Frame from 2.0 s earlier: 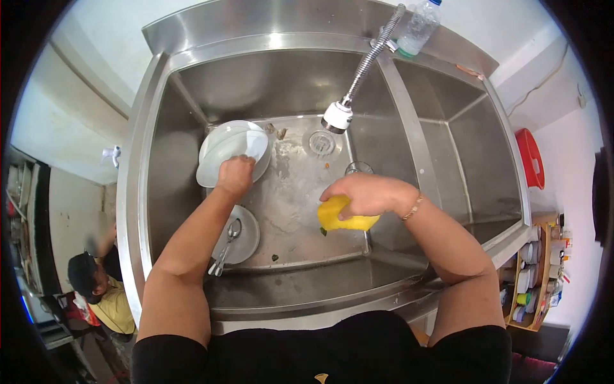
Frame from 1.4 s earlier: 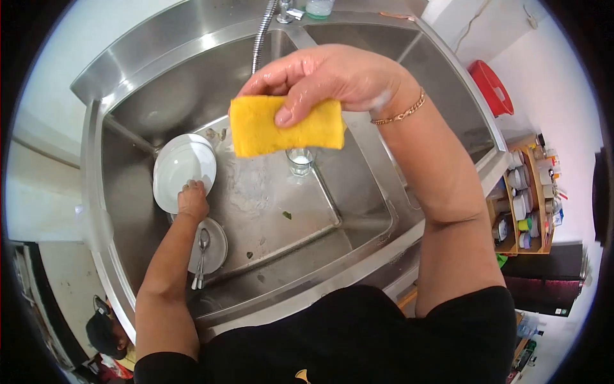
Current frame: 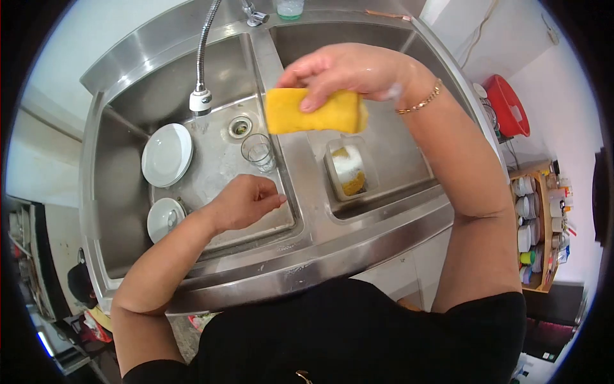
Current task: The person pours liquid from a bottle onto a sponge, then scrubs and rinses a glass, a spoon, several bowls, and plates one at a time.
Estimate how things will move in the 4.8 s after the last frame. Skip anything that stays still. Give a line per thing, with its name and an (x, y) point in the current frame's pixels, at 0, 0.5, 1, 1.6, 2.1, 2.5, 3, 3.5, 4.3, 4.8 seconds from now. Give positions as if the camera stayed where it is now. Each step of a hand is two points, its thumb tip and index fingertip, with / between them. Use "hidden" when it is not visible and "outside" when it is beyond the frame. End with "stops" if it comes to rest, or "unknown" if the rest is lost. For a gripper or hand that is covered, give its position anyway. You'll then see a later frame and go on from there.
yellow sponge: (316, 111) (356, 162) (342, 167) hidden hidden hidden hidden hidden hidden hidden
white deep plate: (165, 156) (165, 156) (165, 156) (165, 156) (165, 156) (168, 154) (200, 164) (197, 164) (197, 164) (190, 162)
white plate: (171, 155) hidden hidden hidden hidden hidden (194, 166) hidden hidden (146, 168)
left hand: (286, 204)/(271, 211) (302, 194)/(282, 187) (187, 169)/(179, 170) (149, 157)/(150, 161) (148, 163)/(141, 159) (160, 171)/(146, 167) (184, 175)/(171, 162) (208, 135)/(218, 139) (222, 194)/(222, 185) (192, 176)/(196, 173)
right hand: (306, 106)/(281, 97) (347, 164)/(349, 157) (327, 135)/(342, 138) (220, 153)/(225, 153) (222, 122)/(228, 125) (223, 128)/(227, 127) (223, 137)/(228, 132) (199, 127)/(202, 133) (218, 147)/(221, 152) (204, 137)/(214, 134)

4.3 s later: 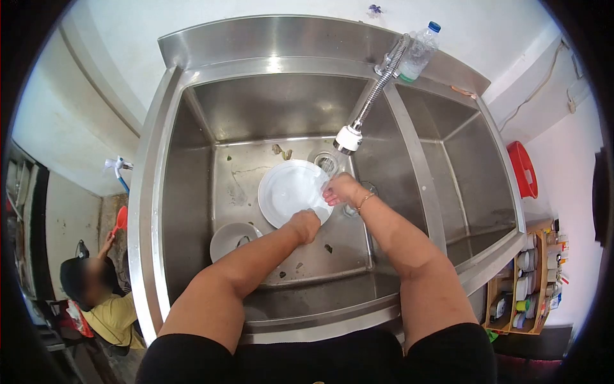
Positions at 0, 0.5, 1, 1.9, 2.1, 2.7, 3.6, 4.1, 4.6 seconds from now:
white deep plate: (296, 194) (296, 193) (300, 187) (322, 173) (325, 174) (309, 201) (315, 183) (290, 181) (297, 184)
left hand: (311, 231)/(309, 221) (309, 211)/(308, 209) (303, 157)/(296, 143) (330, 169)/(309, 159) (331, 175)/(311, 161) (312, 151)/(304, 152) (282, 174)/(295, 190) (262, 149)/(282, 164) (273, 168)/(278, 165)
right hand: (321, 184)/(321, 189) (323, 172)/(328, 171) (316, 166)/(318, 166) (342, 153)/(339, 152) (343, 154)/(340, 151) (322, 166)/(320, 168) (333, 156)/(328, 159) (287, 202)/(298, 195) (327, 172)/(333, 170)

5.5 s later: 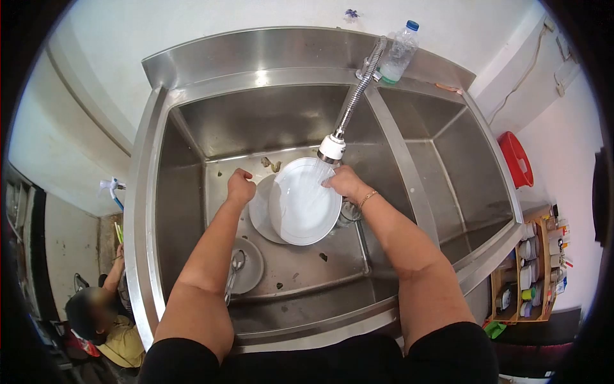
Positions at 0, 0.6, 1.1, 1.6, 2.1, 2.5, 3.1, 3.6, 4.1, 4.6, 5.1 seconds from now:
white deep plate: (305, 202) (298, 188) (285, 197) (291, 190) (293, 191) (281, 182) (284, 186) (281, 196) (294, 204) (301, 196) (306, 174)
left hand: (248, 182)/(248, 174) (330, 185)/(323, 168) (313, 170)/(301, 154) (269, 176)/(253, 177) (266, 165)/(269, 174) (244, 161)/(255, 171) (245, 166)/(257, 174) (248, 167)/(259, 178) (277, 164)/(279, 166) (318, 167)/(309, 156) (319, 201)/(293, 192)
right hand: (324, 183)/(324, 180) (326, 174)/(325, 174) (313, 179)/(312, 175) (314, 177)/(314, 176) (308, 182)/(318, 159) (271, 220)/(275, 194) (292, 218)/(292, 191) (290, 226)/(280, 209) (299, 196)/(297, 191) (315, 181)/(313, 177) (320, 170)/(319, 164)

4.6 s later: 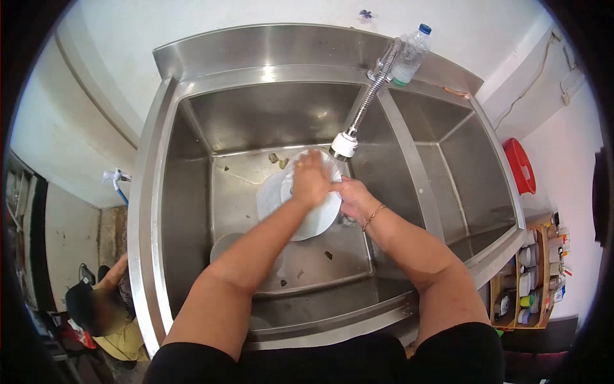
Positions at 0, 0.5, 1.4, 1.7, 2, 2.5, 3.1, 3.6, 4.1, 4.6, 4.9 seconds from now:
white deep plate: (310, 194) (316, 172) (295, 194) (294, 187) (298, 186) (287, 193) (292, 175) (335, 190) (475, 146) (455, 186) (448, 203)
left hand: (328, 165)/(319, 154) (328, 200)/(302, 189) (269, 179)/(275, 174) (265, 170)/(271, 169) (282, 188)/(282, 189) (288, 201)/(288, 197) (281, 150)/(296, 153) (296, 200)/(296, 206) (345, 199)/(337, 206) (307, 218)/(294, 220) (319, 227)/(304, 225)
right hand: (325, 180)/(322, 175) (331, 168)/(329, 162) (292, 205)/(297, 189) (318, 165)/(321, 165) (321, 173)/(325, 168) (320, 198)/(315, 186) (362, 205)/(353, 172) (375, 192)/(373, 172) (505, 146)/(496, 139) (469, 178)/(470, 176) (461, 192)/(463, 187)

